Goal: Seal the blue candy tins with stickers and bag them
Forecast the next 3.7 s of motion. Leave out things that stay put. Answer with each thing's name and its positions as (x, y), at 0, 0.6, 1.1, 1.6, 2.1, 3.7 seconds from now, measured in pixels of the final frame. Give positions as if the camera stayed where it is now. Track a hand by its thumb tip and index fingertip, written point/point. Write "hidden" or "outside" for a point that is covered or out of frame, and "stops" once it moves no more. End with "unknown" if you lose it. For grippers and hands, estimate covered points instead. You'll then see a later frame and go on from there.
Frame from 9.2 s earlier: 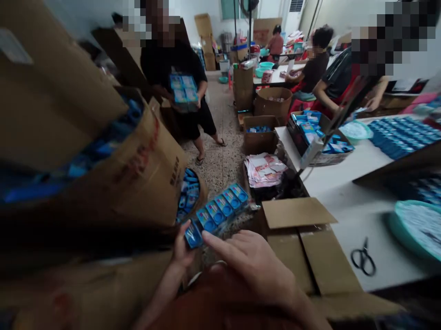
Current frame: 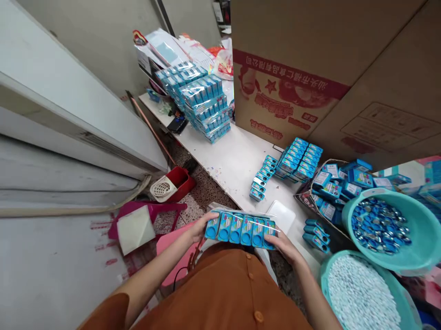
row of blue candy tins: (240, 229) (238, 224) (220, 186) (223, 170) (229, 179) hidden
clear plastic bag: (241, 225) (240, 219) (220, 181) (223, 165) (228, 171) (237, 140)
left hand: (221, 216)/(228, 217) (221, 204)/(224, 199) unknown
right hand: (268, 236)/(262, 222) (259, 227)/(256, 221) (231, 190)/(231, 191) (228, 178)/(228, 179) (235, 185)/(235, 186) unknown

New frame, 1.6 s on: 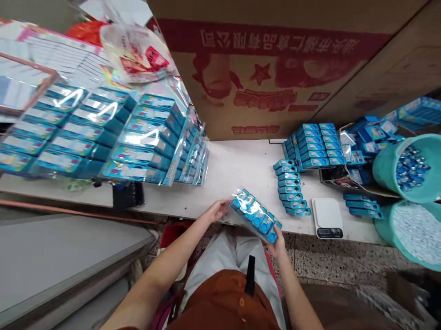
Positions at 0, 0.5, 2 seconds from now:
clear plastic bag: (253, 211) (259, 210) (235, 163)
left hand: (231, 202)/(233, 202) (239, 201)/(238, 200) (208, 221)/(212, 222)

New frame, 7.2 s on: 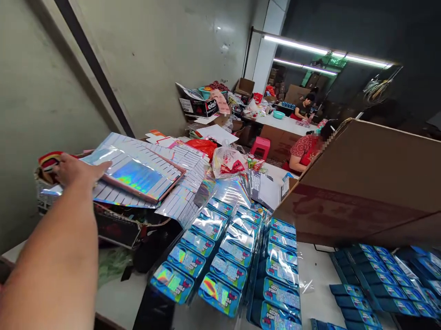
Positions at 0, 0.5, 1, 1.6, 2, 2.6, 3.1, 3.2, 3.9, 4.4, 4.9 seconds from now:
holographic sticker sheet: (131, 167) (175, 187) (383, 280) outside outside outside hidden hidden hidden hidden hidden

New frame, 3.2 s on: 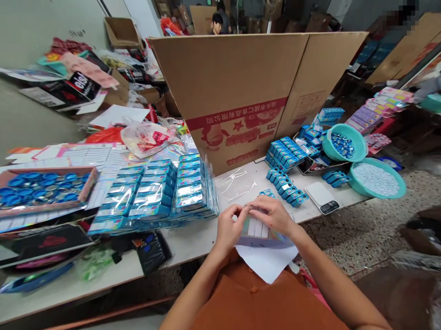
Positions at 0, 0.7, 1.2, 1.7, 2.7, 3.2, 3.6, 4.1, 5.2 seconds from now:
holographic sticker sheet: (265, 243) (260, 235) (259, 238) (261, 242) (264, 244) (264, 244) (260, 242) (260, 239) (253, 237)
left hand: (248, 208)/(246, 215) (237, 203)/(242, 199) (239, 206)/(244, 204) (241, 212)/(241, 203) (238, 219)/(231, 201) (244, 214)/(243, 220) (233, 216)/(233, 231) (230, 216)/(230, 234) (229, 210)/(228, 223)
right hand: (251, 211)/(245, 207) (245, 203)/(236, 196) (242, 205)/(239, 198) (246, 213)/(244, 217) (255, 214)/(258, 218) (256, 217)/(256, 211) (243, 217)/(232, 208) (244, 222)/(232, 216) (251, 211)/(249, 213)

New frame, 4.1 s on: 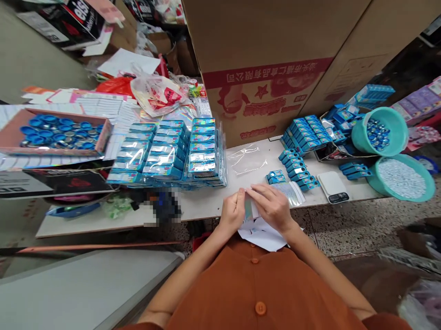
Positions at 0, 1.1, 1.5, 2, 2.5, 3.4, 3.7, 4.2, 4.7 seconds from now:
holographic sticker sheet: (267, 216) (259, 213) (244, 203) (241, 205) (244, 197) stops
holographic sticker strip: hidden (261, 189) (280, 183) (299, 182) (313, 186) (300, 188) (297, 183) (293, 179) (281, 177)
left hand: (242, 190)/(240, 206) (239, 184)/(237, 196) (225, 189)/(227, 196) (219, 197)/(214, 200) (267, 192)/(264, 190) (300, 189)/(299, 184) (298, 186)/(298, 184) (295, 174)/(289, 174) (277, 175)/(274, 175)
right hand: (256, 198)/(245, 190) (264, 189)/(261, 191) (287, 184)/(286, 186) (307, 181)/(305, 184) (322, 185)/(319, 186) (304, 187)/(302, 190) (300, 182)/(299, 186) (299, 181)/(290, 183) (287, 176)/(286, 180)

